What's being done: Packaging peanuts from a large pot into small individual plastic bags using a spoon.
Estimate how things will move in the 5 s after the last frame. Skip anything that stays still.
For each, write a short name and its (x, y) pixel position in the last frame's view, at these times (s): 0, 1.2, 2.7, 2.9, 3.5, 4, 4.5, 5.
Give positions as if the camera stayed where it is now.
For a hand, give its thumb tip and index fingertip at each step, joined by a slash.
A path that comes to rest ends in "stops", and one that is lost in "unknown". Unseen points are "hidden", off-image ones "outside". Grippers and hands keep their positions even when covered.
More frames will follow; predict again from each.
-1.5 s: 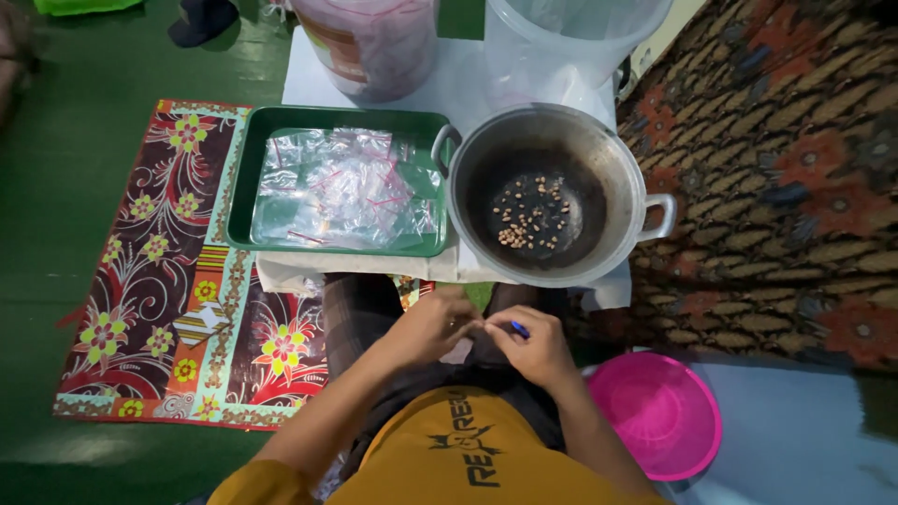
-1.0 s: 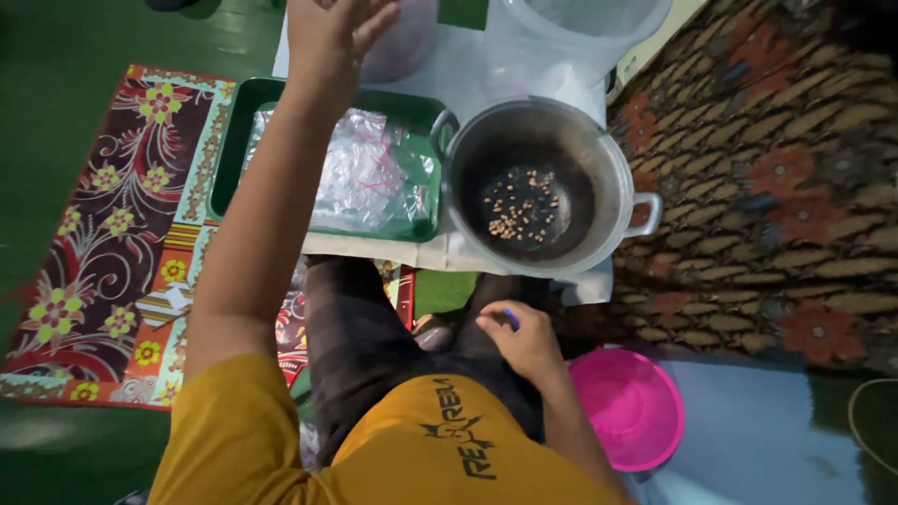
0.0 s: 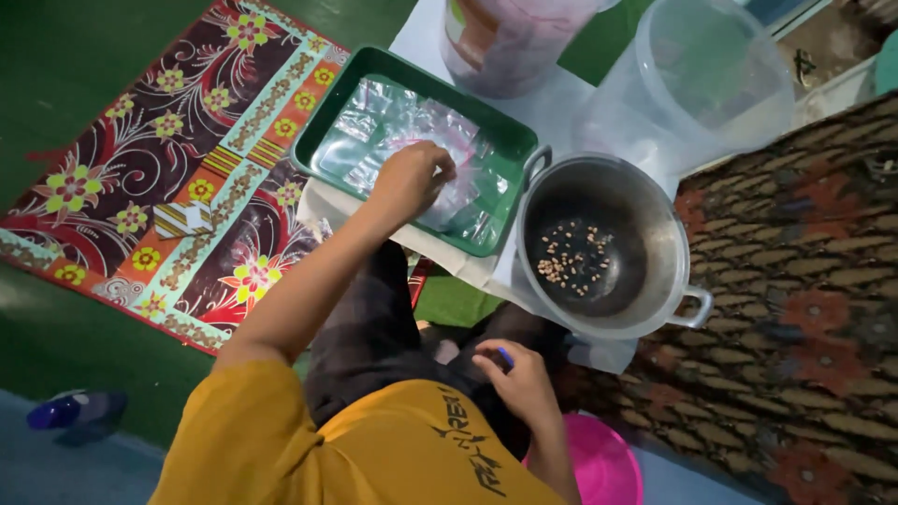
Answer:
blue plastic ladle: (505, 358) (523, 353) (605, 353) (643, 294) (602, 283) (611, 308) (652, 309) (663, 309)
small clear zip bag: (443, 174) (485, 322) (481, 308) (468, 292) (477, 300) (499, 283) (567, 249) (567, 255)
left hand: (450, 180)/(449, 180) (472, 337)/(475, 335) (471, 320)/(470, 317) (463, 314)/(472, 297) (468, 314)/(474, 299) (484, 293)/(495, 281) (557, 258)/(563, 254) (561, 261)/(571, 248)
right hand: (480, 364)/(481, 350) (491, 350)/(497, 351) (708, 365)/(650, 354) (695, 331)/(680, 317) (614, 314)/(616, 302) (659, 341)/(646, 327) (683, 350)/(675, 332) (686, 348)/(682, 330)

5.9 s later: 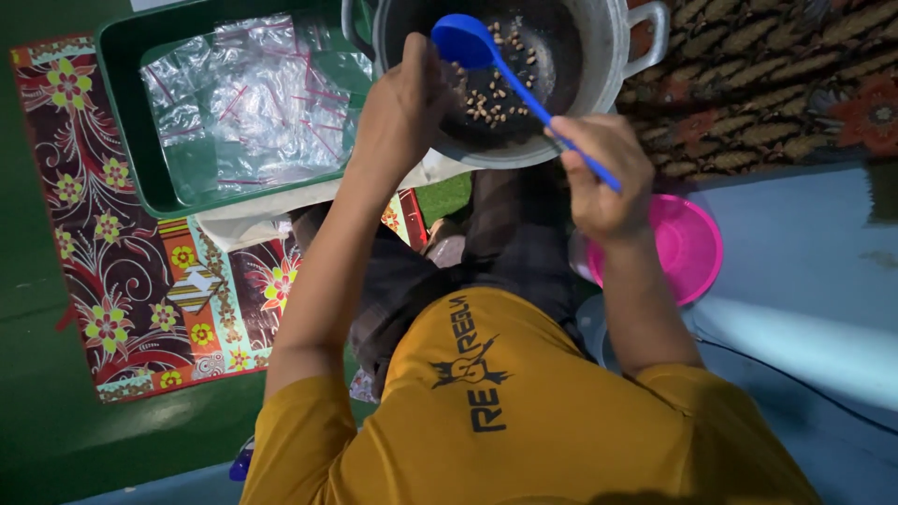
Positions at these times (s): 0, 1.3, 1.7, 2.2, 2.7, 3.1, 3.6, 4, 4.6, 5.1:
blue plastic ladle: (516, 87) (492, 223) (491, 217) (494, 229) (598, 215) (519, 178) (520, 178) (591, 252) (489, 218) (511, 203)
small clear zip bag: (449, 81) (454, 237) (455, 234) (457, 238) (392, 209) hidden hidden hidden hidden hidden
small clear zip bag: hidden hidden hidden hidden hidden hidden hidden (296, 138) (445, 237) (457, 231)
left hand: (450, 97)/(429, 65) (457, 234)/(455, 228) (460, 232)/(453, 219) (459, 231)/(456, 224) (389, 217)/(391, 216) outside (303, 120)/(302, 113) (301, 124)/(295, 126) (454, 266)/(433, 212) (446, 239)/(447, 229)
right hand: (561, 152)/(555, 123) (464, 231)/(466, 231) (464, 222)/(466, 223) (464, 227)/(472, 240) (499, 199)/(518, 195) (508, 179)/(522, 176) (507, 177)/(521, 190) (494, 216)/(506, 214) (450, 227)/(450, 225) (465, 220)/(485, 215)

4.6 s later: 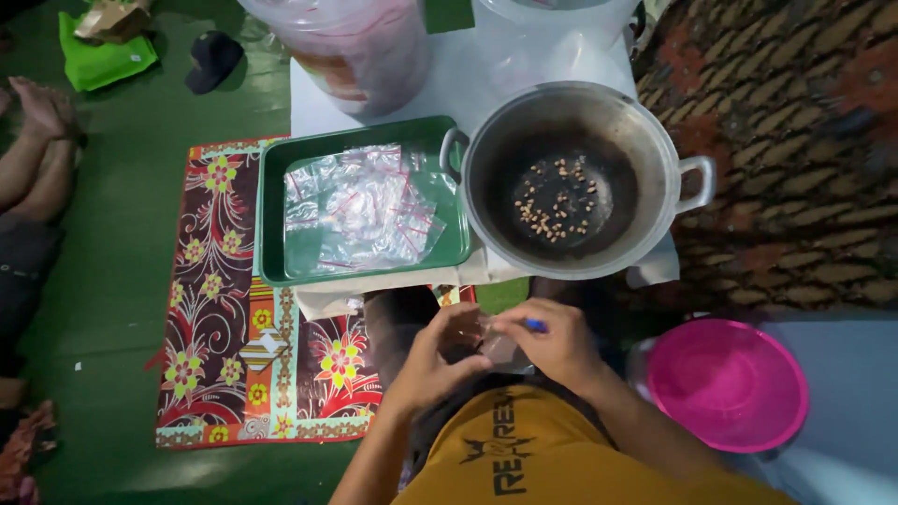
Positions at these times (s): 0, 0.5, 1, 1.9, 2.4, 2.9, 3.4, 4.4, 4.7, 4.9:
blue plastic ladle: (535, 325) (556, 315) (523, 323) (577, 297) (716, 301) (727, 310) (699, 289) (629, 236) (644, 225) (650, 225)
large metal pot: (570, 180) (570, 180) (570, 180) (570, 180) (570, 180) (572, 214) (569, 218) (592, 195) stops
small clear zip bag: (494, 337) (504, 334) (497, 330) (500, 349) (513, 334) hidden hidden (497, 272) (512, 213) (526, 208)
left hand: (499, 364)/(486, 313) (494, 341)/(496, 332) (497, 340)/(492, 340) (491, 353)/(488, 347) (510, 328)/(516, 315) (536, 326)/(537, 314) (539, 316)/(540, 297) (504, 291)/(512, 278) (505, 231)/(506, 216) (520, 223)/(523, 215)
right hand: (499, 328)/(500, 326) (513, 325)/(532, 323) (502, 339)/(506, 341) (552, 317)/(558, 326) (856, 292)/(790, 272) (822, 288)/(758, 290) (807, 297)/(755, 271) (686, 240)/(665, 239) (694, 236)/(678, 232) (694, 235)/(681, 231)

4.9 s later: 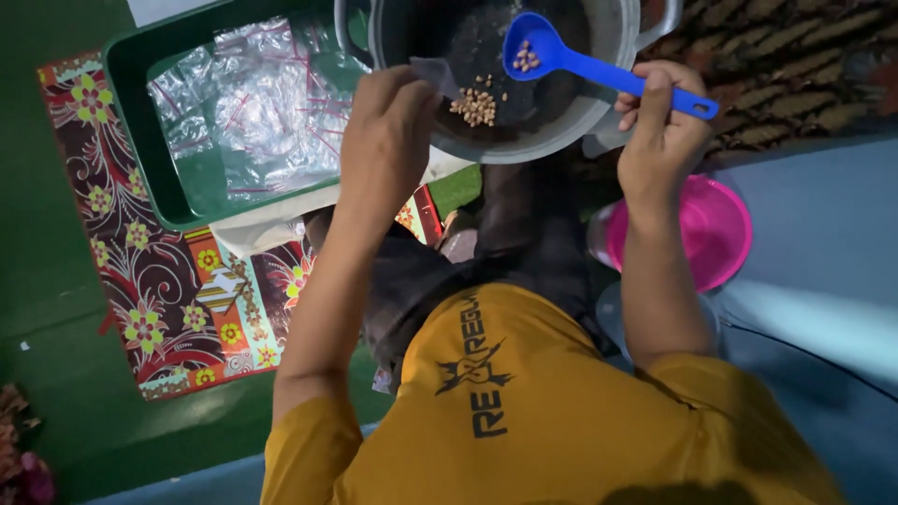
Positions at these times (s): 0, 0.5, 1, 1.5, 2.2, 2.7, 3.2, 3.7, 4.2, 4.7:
blue plastic ladle: (600, 72) (602, 66) (598, 67) (601, 65) (600, 68) (588, 74) (561, 71) (554, 186) (496, 207) (606, 205)
small clear zip bag: (435, 79) (450, 89) (455, 88) (456, 88) (460, 89) (461, 90) (457, 79) (487, 205) (453, 232) (448, 230)
left hand: (432, 102)/(433, 90) (448, 100)/(438, 79) (452, 97)/(437, 84) (451, 97)/(440, 81) (456, 99)/(442, 85) (460, 96)/(442, 83) (459, 95)/(444, 76) (495, 211)/(493, 194) (459, 224)/(456, 215) (440, 219)/(443, 218)
right hand: (656, 76)/(639, 73) (656, 79)/(643, 74) (655, 82)/(642, 74) (654, 82)/(641, 73) (652, 84)/(641, 75) (640, 105)/(634, 92) (616, 161)/(612, 125) (505, 209)/(507, 174) (462, 216)/(463, 215) (490, 220)/(507, 211)

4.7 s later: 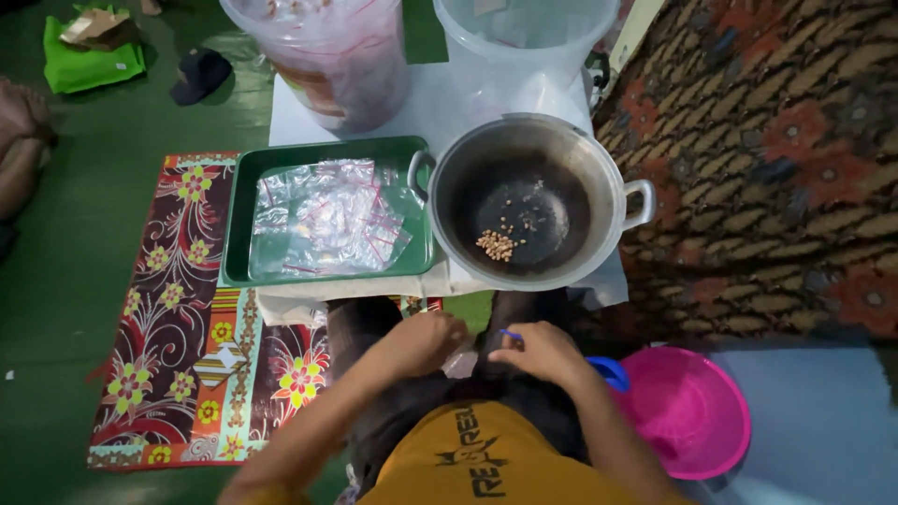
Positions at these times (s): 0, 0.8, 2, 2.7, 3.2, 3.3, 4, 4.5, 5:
blue plastic ladle: (596, 368) (591, 364) (588, 361) (487, 366) (497, 348) (495, 350) (507, 344) (489, 343) (495, 343)
small clear zip bag: hidden hidden hidden (441, 338) (467, 369) (459, 360) (470, 339) (470, 349) (461, 356)
left hand: (457, 342)/(460, 342) (178, 40)/(131, 8) (327, 230)/(335, 213) (421, 320)/(421, 313) (455, 364)/(458, 335) (454, 362)/(459, 350) (471, 367)/(465, 358) (463, 368)/(462, 359) (449, 369)/(443, 369)
right hand: (497, 356)/(512, 354) (525, 321)/(537, 324) (518, 328)/(530, 333) (438, 364)/(453, 289) (466, 348)/(467, 343) (470, 354)/(470, 350) (470, 352)/(474, 355) (476, 350)/(487, 358) (481, 355)/(481, 358)

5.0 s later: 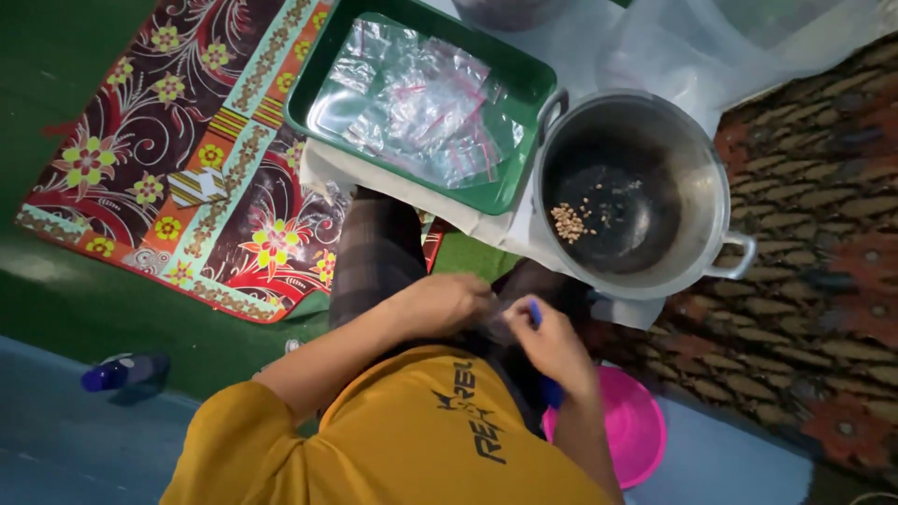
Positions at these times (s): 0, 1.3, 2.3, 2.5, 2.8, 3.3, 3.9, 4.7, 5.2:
blue plastic ladle: (535, 314) (644, 264) (697, 252) (706, 255) (713, 262) (710, 259) (677, 238) (649, 343) (566, 317)
large metal pot: (631, 194) (620, 237) (647, 208) stops
small clear zip bag: (498, 311) hidden (625, 215) (629, 181) (612, 193) (603, 189) (617, 194) (587, 282) (523, 301)
left hand: (484, 319)/(477, 316) (566, 325)/(567, 322) (609, 237)/(618, 222) (611, 208)/(621, 200) (603, 207)/(607, 203) (594, 201)/(597, 198) (603, 206)/(604, 185) (589, 291)/(592, 273) (520, 301)/(520, 297)
right hand: (517, 319)/(513, 321) (652, 295)/(654, 283) (724, 292)/(720, 277) (726, 295)/(724, 279) (734, 298)/(727, 283) (733, 298)/(728, 282) (684, 295)/(686, 280) (644, 330)/(640, 312) (526, 300)/(528, 298)

